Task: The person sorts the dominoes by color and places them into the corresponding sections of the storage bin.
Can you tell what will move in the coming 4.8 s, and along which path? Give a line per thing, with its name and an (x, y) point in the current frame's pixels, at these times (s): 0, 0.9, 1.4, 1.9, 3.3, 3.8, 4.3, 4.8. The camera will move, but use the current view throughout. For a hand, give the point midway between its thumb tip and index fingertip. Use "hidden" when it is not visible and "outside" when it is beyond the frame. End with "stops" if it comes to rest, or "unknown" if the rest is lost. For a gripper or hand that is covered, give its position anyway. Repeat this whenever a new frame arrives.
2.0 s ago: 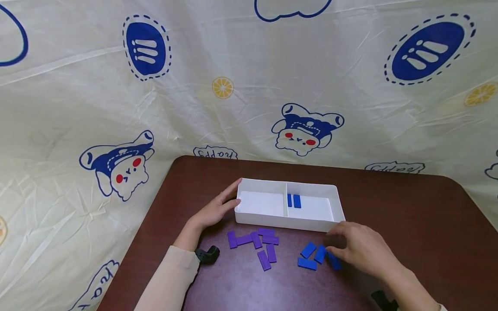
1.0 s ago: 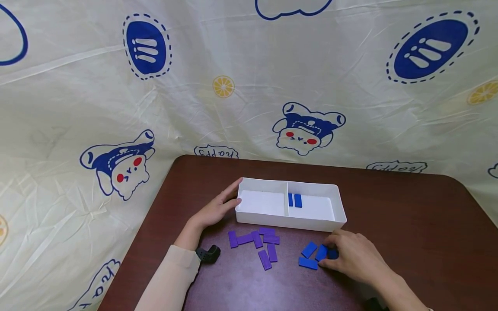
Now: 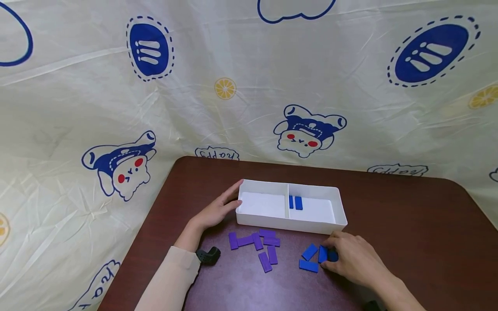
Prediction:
blue domino: (323, 254) (323, 251) (323, 246) (323, 242) (320, 232) (320, 225) (317, 216) (314, 209)
right hand: (329, 255) (328, 251) (328, 246) (329, 243) (327, 232) (327, 224) (324, 216) (321, 209)

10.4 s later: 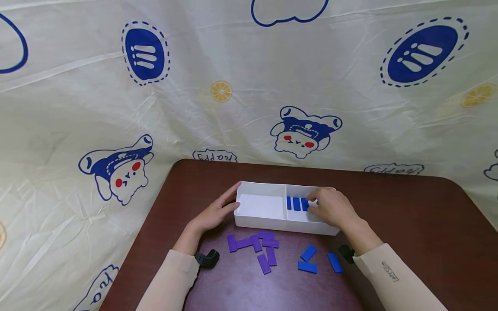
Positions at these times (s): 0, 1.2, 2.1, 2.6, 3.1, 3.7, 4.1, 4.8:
right hand: (315, 203) (319, 212) (319, 234) (317, 245) (315, 251) (313, 250) stops

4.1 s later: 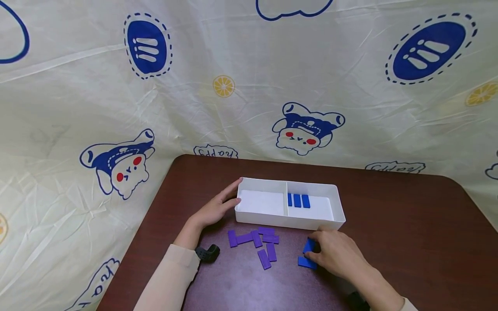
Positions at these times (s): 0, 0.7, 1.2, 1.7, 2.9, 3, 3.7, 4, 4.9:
blue domino: (309, 247) (309, 246) (310, 245) (313, 240) (318, 232) (318, 231) (323, 219) (325, 214) (325, 203)
right hand: (314, 246) (316, 244) (317, 243) (319, 239) (325, 233) (325, 232) (329, 220) (331, 214) (330, 204)

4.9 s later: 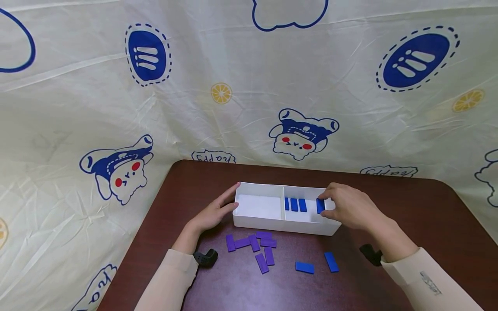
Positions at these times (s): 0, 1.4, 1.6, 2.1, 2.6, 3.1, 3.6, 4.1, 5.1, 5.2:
blue domino: (321, 206) (314, 203) stops

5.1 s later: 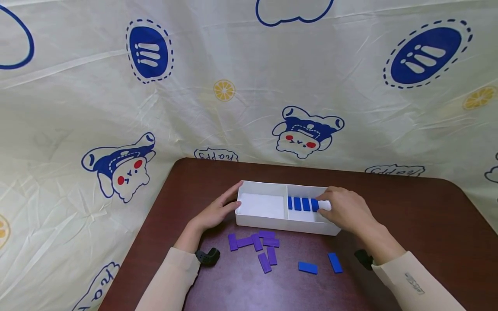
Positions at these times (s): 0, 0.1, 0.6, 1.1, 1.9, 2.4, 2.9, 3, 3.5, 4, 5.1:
right hand: (325, 205) (325, 205) (329, 209) (334, 216) (336, 237) (334, 255) (337, 263) (337, 263) (337, 263) (337, 262) (338, 254)

